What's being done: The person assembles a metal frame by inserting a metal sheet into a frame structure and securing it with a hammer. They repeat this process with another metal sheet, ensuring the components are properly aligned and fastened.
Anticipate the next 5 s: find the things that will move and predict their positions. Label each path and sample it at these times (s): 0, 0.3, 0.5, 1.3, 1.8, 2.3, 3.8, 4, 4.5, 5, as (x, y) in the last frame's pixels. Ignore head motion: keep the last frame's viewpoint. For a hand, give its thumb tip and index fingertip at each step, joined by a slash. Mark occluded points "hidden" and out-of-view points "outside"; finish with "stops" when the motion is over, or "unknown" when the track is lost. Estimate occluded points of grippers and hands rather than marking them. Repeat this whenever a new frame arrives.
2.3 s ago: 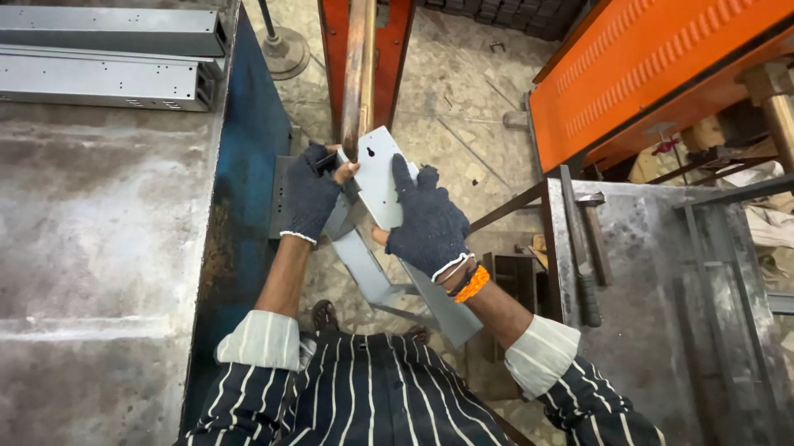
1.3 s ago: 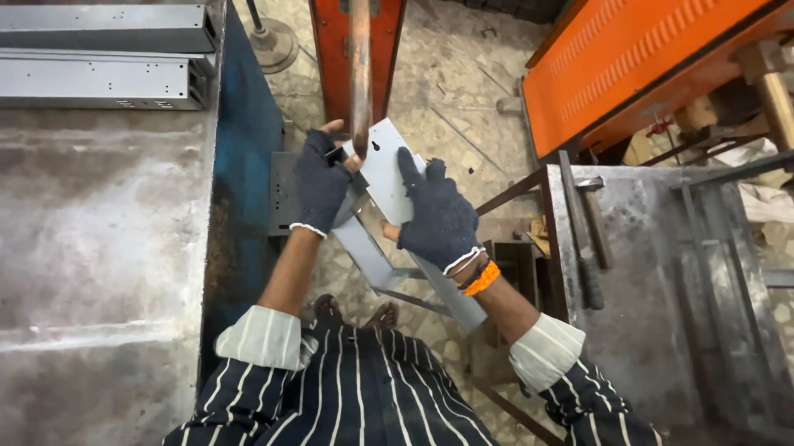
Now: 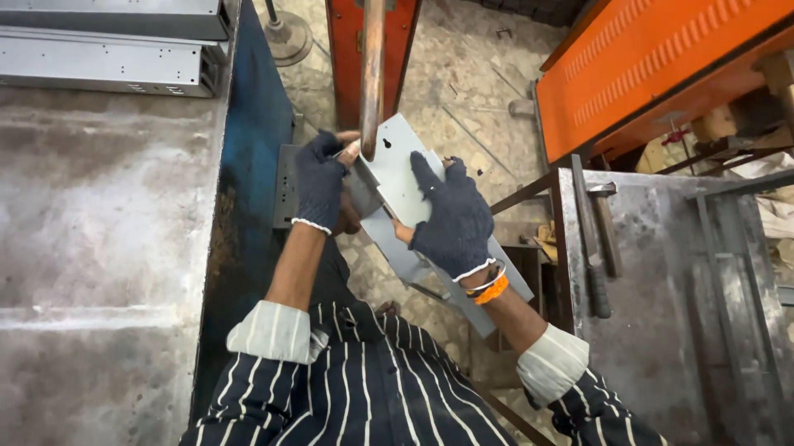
grey sheet-metal frame: (409, 213) (410, 209) (411, 207) (412, 213) (413, 215) (414, 216) (407, 204) (408, 208) (434, 189) (434, 191)
small flat metal strip: (340, 152) (342, 154) (343, 153) (359, 173) (369, 175) (371, 176) (360, 163) (361, 169) (377, 172) (378, 183)
left hand: (356, 147)/(355, 138) (361, 149)/(362, 138) (362, 147)/(364, 136) (387, 194)/(364, 147) (384, 187)/(366, 145) (384, 182)/(366, 148) (377, 174)/(352, 142) (384, 187)/(360, 143) (402, 184)/(359, 142) (399, 192)/(356, 148)
right hand: (395, 227)/(417, 155) (396, 226)/(418, 155) (396, 228)/(418, 157) (398, 232)/(421, 158) (396, 228)/(421, 158) (398, 227)/(423, 158) (393, 217)/(412, 148) (398, 223)/(413, 151) (433, 206)/(422, 138) (434, 216)/(422, 147)

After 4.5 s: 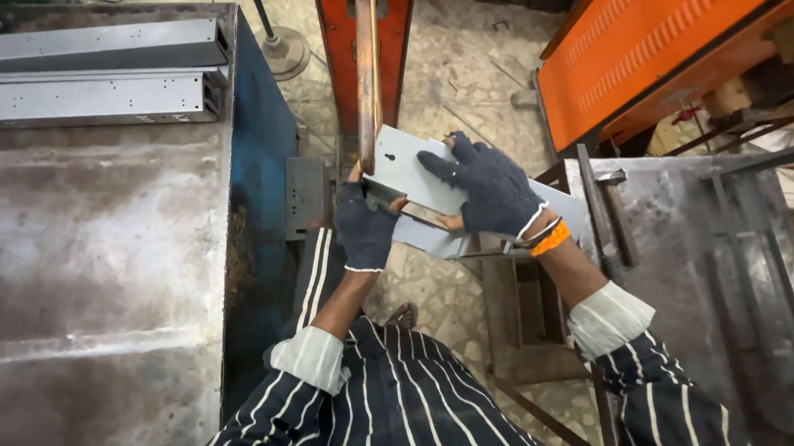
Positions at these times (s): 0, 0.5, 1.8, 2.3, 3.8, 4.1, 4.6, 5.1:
grey sheet-metal frame: (440, 202) (440, 204) (424, 228) (421, 228) (457, 304) (375, 308) (354, 296) (396, 313)
small flat metal strip: (382, 190) (384, 199) hidden hidden (388, 237) (430, 248) (459, 277) (407, 255)
left hand: (408, 198)/(362, 161) (406, 206)/(359, 167) (396, 211)/(367, 180) (396, 217)/(381, 179) (379, 254)/(383, 256) (412, 273)/(411, 268) (437, 297)/(434, 287) (391, 281)/(388, 268)
right hand: (441, 220)/(424, 154) (442, 230)/(424, 163) (411, 248)/(431, 182) (404, 242)/(445, 171) (597, 366)/(649, 268) (559, 314)/(577, 281) (411, 320)/(422, 305) (416, 333)/(428, 308)

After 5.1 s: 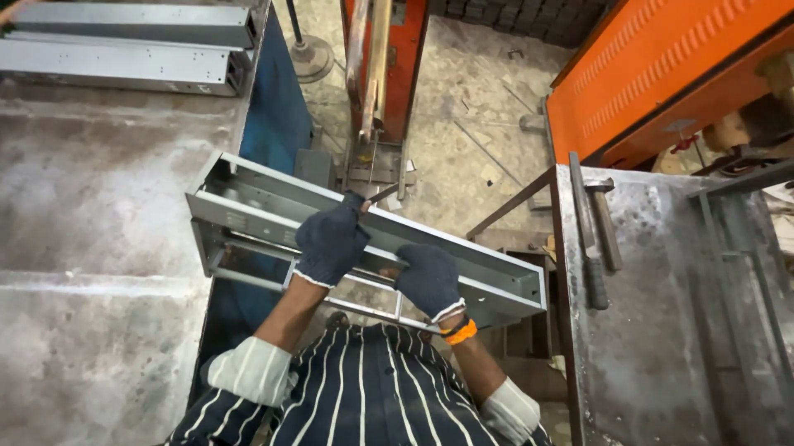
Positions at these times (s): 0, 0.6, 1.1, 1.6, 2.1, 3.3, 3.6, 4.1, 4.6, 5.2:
grey sheet-metal frame: (366, 248) (348, 226) (334, 246) (321, 251) (298, 197) (296, 179) (294, 180) (302, 178) stops
small flat metal strip: (382, 193) (221, 100) (282, 184) (303, 180) (289, 120) (322, 151) (320, 150) (377, 104) (376, 101) hidden
left hand: (365, 214)/(364, 202) (199, 119)/(216, 121) (267, 190)/(273, 215) (290, 187)/(297, 211) (276, 124)/(285, 149) (300, 146)/(296, 157) (309, 151)/(304, 138) (314, 129)/(310, 102) stops
right hand: (383, 272)/(398, 254) (384, 257)/(404, 255) (399, 270)/(411, 259) (393, 210)/(386, 194) (338, 184)/(373, 122) (353, 154)/(375, 144) (335, 158)/(332, 150) (390, 115)/(387, 103) (386, 105)/(381, 93) (372, 91)/(365, 90)

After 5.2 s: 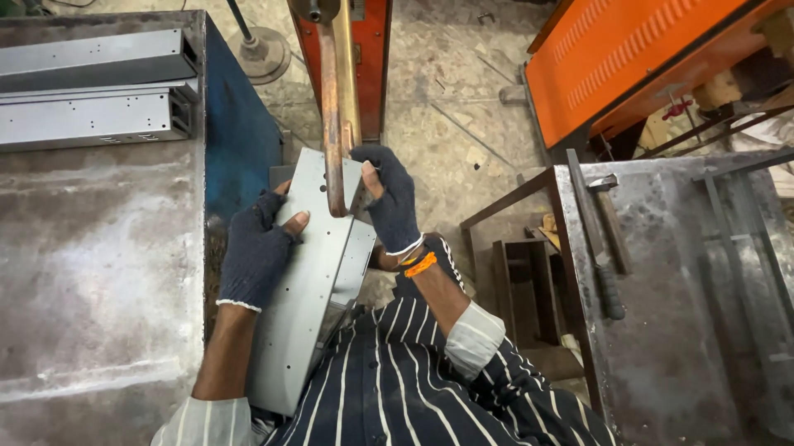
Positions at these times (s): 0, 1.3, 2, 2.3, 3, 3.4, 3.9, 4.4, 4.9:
grey sheet-metal frame: (310, 279) (307, 277) (304, 277) (305, 281) (306, 288) (305, 291) stops
left hand: (305, 216)/(294, 184) (313, 211)/(299, 183) (303, 218)/(293, 190) (303, 220)/(293, 191) (302, 227)/(290, 202) (301, 229)/(287, 204) (302, 233)/(283, 206) (297, 237)/(284, 211) (300, 233)/(293, 205)
right hand: (365, 163)/(355, 158) (346, 210)/(364, 160) (337, 216)/(364, 169) (333, 219)/(361, 170) (359, 191)/(353, 178) (361, 190)/(356, 176) (359, 194)/(356, 181) (337, 257)/(350, 192) (344, 233)/(363, 193)

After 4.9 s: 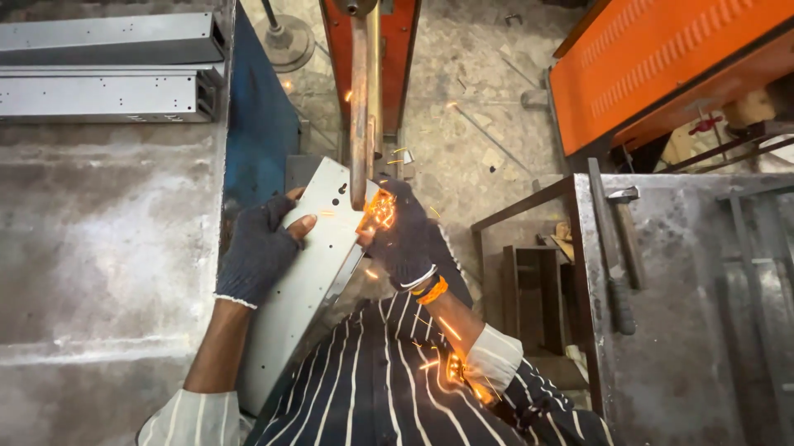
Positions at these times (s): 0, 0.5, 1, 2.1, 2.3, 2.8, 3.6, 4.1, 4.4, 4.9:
grey sheet-metal frame: (310, 279) (316, 242) (280, 224) (308, 270) (318, 297) (433, 376) (544, 381) (621, 368) (700, 360) outside
small flat metal strip: hidden hidden hidden (401, 208) (439, 214) (479, 306) (546, 237) (564, 187) (565, 156) (579, 220)
left hand: (313, 218)/(308, 190) (321, 182)/(313, 158) (310, 157)/(290, 142) (311, 203)/(301, 223) (325, 230)/(314, 248) (456, 322)/(451, 308) (547, 247)/(542, 244) (574, 193)/(572, 199) (573, 168)/(574, 185) (575, 234)/(575, 236)
right hand: (356, 222)/(378, 183) (362, 194)/(385, 143) (365, 222)/(384, 173) (418, 221)/(421, 215) (453, 230)/(456, 226) (503, 330)/(499, 314) (553, 399)/(574, 408) (637, 370)/(674, 413) (697, 332)/(747, 370) (781, 254)/outside

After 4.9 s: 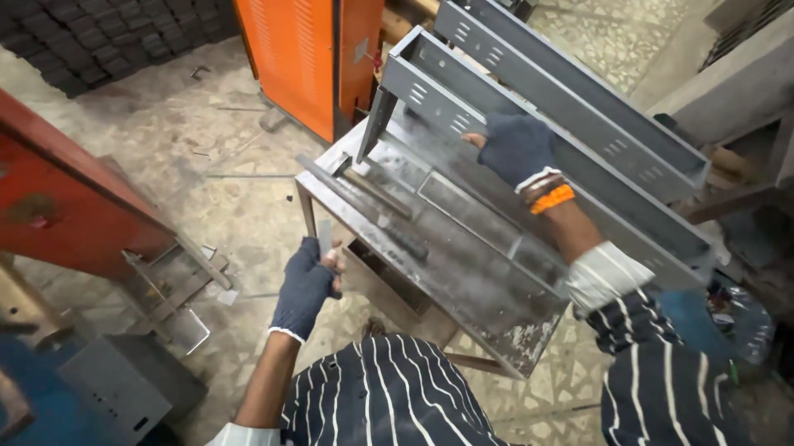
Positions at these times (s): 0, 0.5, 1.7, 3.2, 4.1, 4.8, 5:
grey sheet-metal frame: (521, 186) (532, 174) (535, 188) (536, 197) (527, 196) stops
small flat metal strip: (324, 235) (382, 173) (402, 98) (389, 103) (310, 213) hidden hidden
hammer with wooden handle: (372, 190) (372, 190) (372, 190) (372, 190) (365, 192) (318, 130) (350, 122)
left hand: (330, 251)/(336, 248) (381, 186)/(385, 198) (389, 101)/(396, 106) (383, 106)/(381, 110) (305, 195)/(302, 190) (333, 141)/(321, 141) (359, 136)/(348, 135)
right hand: (463, 138)/(493, 137) (476, 147)/(484, 130) (482, 162)/(494, 151) (482, 162)/(494, 152) (383, 221)/(389, 206) (440, 131)/(462, 116) (447, 133)/(463, 127)

